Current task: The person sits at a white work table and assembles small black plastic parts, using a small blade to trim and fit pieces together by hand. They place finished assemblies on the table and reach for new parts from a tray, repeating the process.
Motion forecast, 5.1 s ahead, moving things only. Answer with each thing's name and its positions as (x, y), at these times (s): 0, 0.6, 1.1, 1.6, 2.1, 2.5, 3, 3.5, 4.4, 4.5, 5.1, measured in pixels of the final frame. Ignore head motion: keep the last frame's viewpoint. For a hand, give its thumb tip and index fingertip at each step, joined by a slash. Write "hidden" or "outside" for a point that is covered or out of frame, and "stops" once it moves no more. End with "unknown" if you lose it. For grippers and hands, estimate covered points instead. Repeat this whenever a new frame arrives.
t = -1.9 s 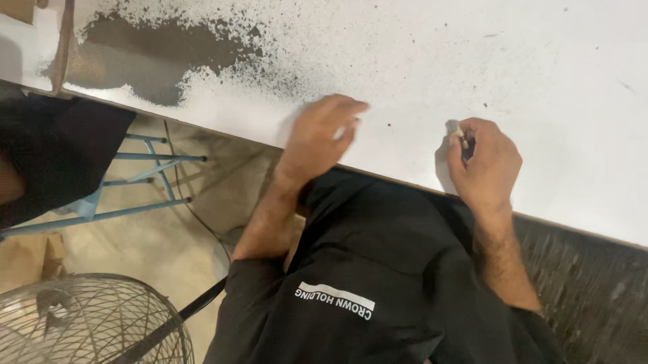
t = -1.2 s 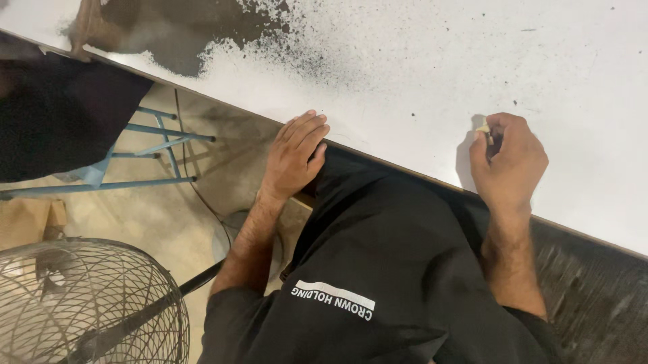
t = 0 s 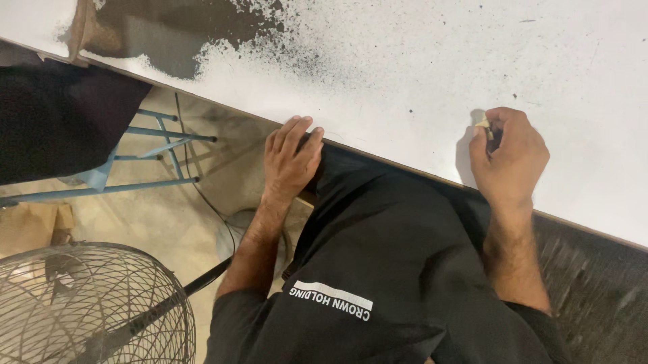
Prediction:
small blade with taped handle: (484, 124) (485, 122) (483, 122) (481, 123) (478, 121) (480, 117) (490, 113) (505, 106) (488, 122) (487, 122) (473, 147)
small black plastic part: hidden hidden hidden hidden outside outside (391, 25) (475, 120) (478, 129) (478, 127) (474, 124)
left hand: (318, 140)/(320, 130) (316, 137)/(316, 131) (300, 147)/(295, 134) (302, 150)/(294, 158) (415, 118)/(396, 119) (325, 27)/outside (405, 24)/(402, 16) (475, 132)/(490, 87) (449, 132)/(463, 120) (450, 133)/(460, 123) (453, 131)/(451, 126)
right hand: (479, 129)/(492, 121) (481, 125)/(492, 118) (477, 127)/(490, 115) (476, 128)/(488, 114) (469, 127)/(490, 107) (474, 123)/(492, 107) (492, 127)/(496, 118) (460, 146)/(492, 114) (456, 146)/(481, 133) (456, 144)/(482, 132) (464, 149)/(482, 141)

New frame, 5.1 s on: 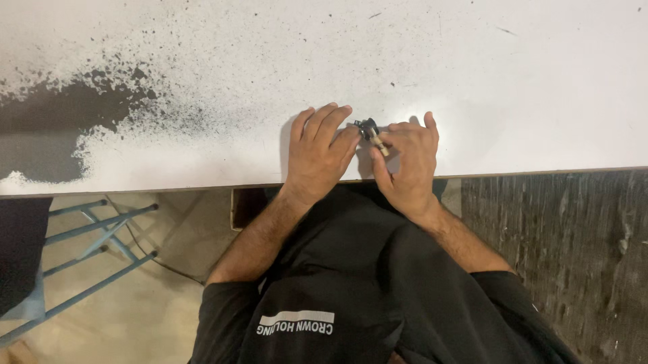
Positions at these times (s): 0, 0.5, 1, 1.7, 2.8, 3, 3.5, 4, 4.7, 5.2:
small blade with taped handle: (380, 145) (376, 151) (372, 149) (375, 153) (368, 139) (397, 109) (381, 117) (382, 119) (382, 115) (374, 151)
left hand: (357, 136)/(353, 132) (353, 140)/(353, 131) (357, 142)/(357, 140) (353, 137)/(353, 133) (351, 138)/(348, 130) (356, 139)/(348, 100) (350, 136)/(352, 129) (351, 145)/(355, 142) (348, 134)/(344, 134) (356, 134)/(345, 134)
right hand: (374, 148)/(383, 137) (369, 149)/(376, 142) (367, 151)/(374, 142) (369, 150)/(376, 147) (375, 152)/(373, 147) (397, 136)/(389, 121) (366, 150)/(372, 131) (365, 152)/(376, 133) (366, 148)/(375, 128) (367, 154)/(373, 143)

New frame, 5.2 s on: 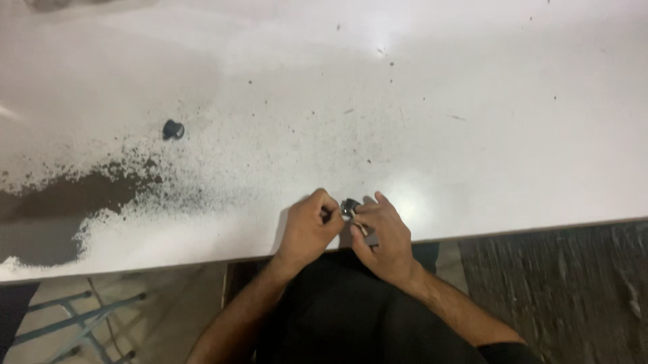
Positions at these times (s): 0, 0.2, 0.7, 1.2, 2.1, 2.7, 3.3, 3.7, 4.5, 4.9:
small blade with taped handle: (359, 225) (358, 228) (355, 224) (475, 139) (349, 193) (357, 199) (357, 197) (351, 232) (353, 237) (351, 241)
small black plastic part: (350, 208) (351, 209) (351, 207) (482, 127) (547, 103) stops
small black plastic part: (173, 130) (173, 130) (173, 130) (173, 130) (341, 212) (347, 212) (341, 214) stops
left hand: (342, 211)/(332, 212) (341, 214)/(333, 215) (342, 213)/(336, 212) (170, 140)/(130, 118) (339, 196)/(336, 207) (332, 222)/(336, 209) (331, 224)/(329, 219) stops
right hand: (354, 229)/(358, 218) (352, 228)/(356, 219) (353, 226)/(353, 217) (472, 148)/(480, 145) (343, 227)/(349, 200) (348, 226)/(355, 209) (346, 229)/(354, 211) (351, 239)/(351, 225) (348, 236)/(349, 230) (348, 241)/(349, 238)

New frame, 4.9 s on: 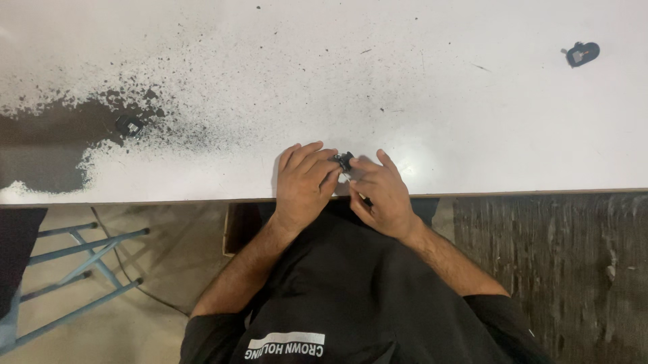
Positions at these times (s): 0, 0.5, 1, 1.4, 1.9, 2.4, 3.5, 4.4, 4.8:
small blade with taped handle: (355, 188) (357, 184) (374, 157) (360, 141) (364, 142) (383, 122) (407, 69) (382, 48) (403, 124)
left hand: (336, 171)/(335, 166) (337, 172)/(338, 166) (328, 175)/(324, 172) (335, 162)/(333, 155) (336, 164)/(335, 160) (340, 168)/(308, 109) (320, 114)/(299, 67) (330, 70)/(329, 58) (314, 184)/(289, 143)
right hand: (352, 188)/(353, 184) (353, 184)/(353, 181) (377, 172)/(369, 165) (348, 176)/(356, 152) (349, 175)/(359, 154) (345, 183)/(374, 130) (388, 127)/(401, 79) (390, 62)/(376, 55) (391, 184)/(399, 134)

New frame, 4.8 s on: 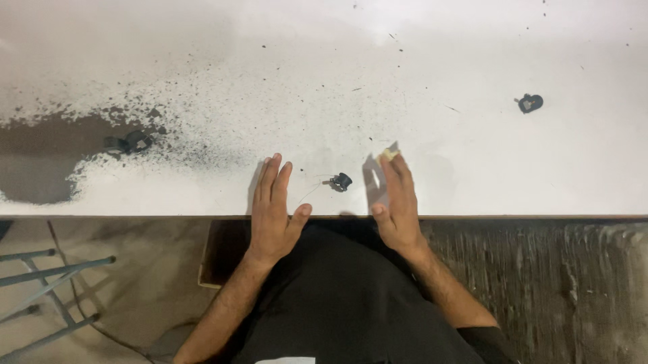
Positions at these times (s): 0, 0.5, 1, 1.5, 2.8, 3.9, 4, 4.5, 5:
small blade with taped handle: (390, 153) (363, 168) (350, 172) (350, 173) (351, 202) (362, 186) (369, 184) (460, 120) (393, 161)
small black plastic part: (340, 182) (340, 182) (343, 185) (341, 187) (345, 187) (361, 175) (365, 169) (497, 84) hidden
small black plastic part: (139, 142) (139, 142) (139, 142) (139, 142) (139, 142) (139, 142) (139, 142) (139, 142) (218, 149)
small black plastic part: hidden hidden hidden hidden hidden (60, 125) (60, 125) (74, 125) (295, 131)
left hand: (309, 204)/(286, 165) (332, 188)/(331, 164) (330, 190)/(328, 183) (326, 191)/(326, 186) (335, 194)/(327, 194) (352, 183)/(343, 179) (355, 183)/(347, 180) (69, 78)/(62, 98) (311, 151)/(310, 134)
right hand: (380, 205)/(385, 162) (376, 184)/(366, 171) (340, 198)/(349, 178) (337, 200)/(349, 181) (348, 204)/(353, 196) (363, 188)/(361, 183) (367, 183)/(367, 178) (463, 133)/(467, 127) (395, 165)/(400, 156)

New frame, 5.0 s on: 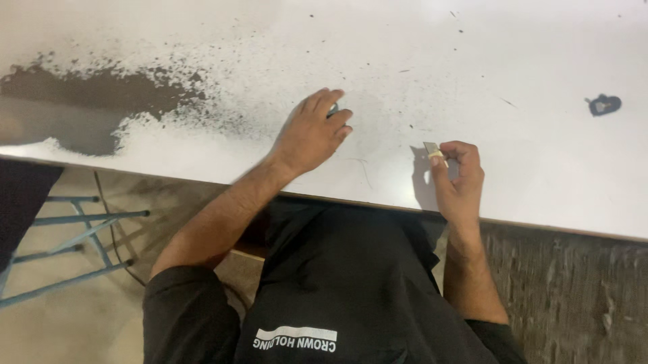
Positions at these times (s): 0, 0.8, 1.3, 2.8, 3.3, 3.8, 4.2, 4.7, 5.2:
small blade with taped handle: (434, 153) (439, 149) (392, 164) (386, 199) (385, 200) (386, 206) (385, 199) (385, 199) (383, 189)
small black plastic part: (253, 121) (363, 143) (378, 180) (379, 178) (380, 178) (377, 178) (378, 177) (378, 177) (377, 172)
small black plastic part: (333, 109) (364, 112) stops
left hand: (348, 132)/(348, 114) (362, 153)/(364, 133) (367, 186)/(380, 169) (370, 188)/(369, 181) (374, 189)/(373, 185) (367, 187)/(367, 181) (368, 187)/(368, 181) (370, 185)/(371, 176) (362, 185)/(360, 181)
right hand: (435, 157)/(443, 148) (444, 167)/(436, 157) (374, 191)/(388, 170) (383, 201)/(387, 193) (381, 200)/(385, 192) (381, 202)/(386, 199) (381, 199)/(386, 196) (382, 197)/(386, 194) (386, 195)/(385, 188)

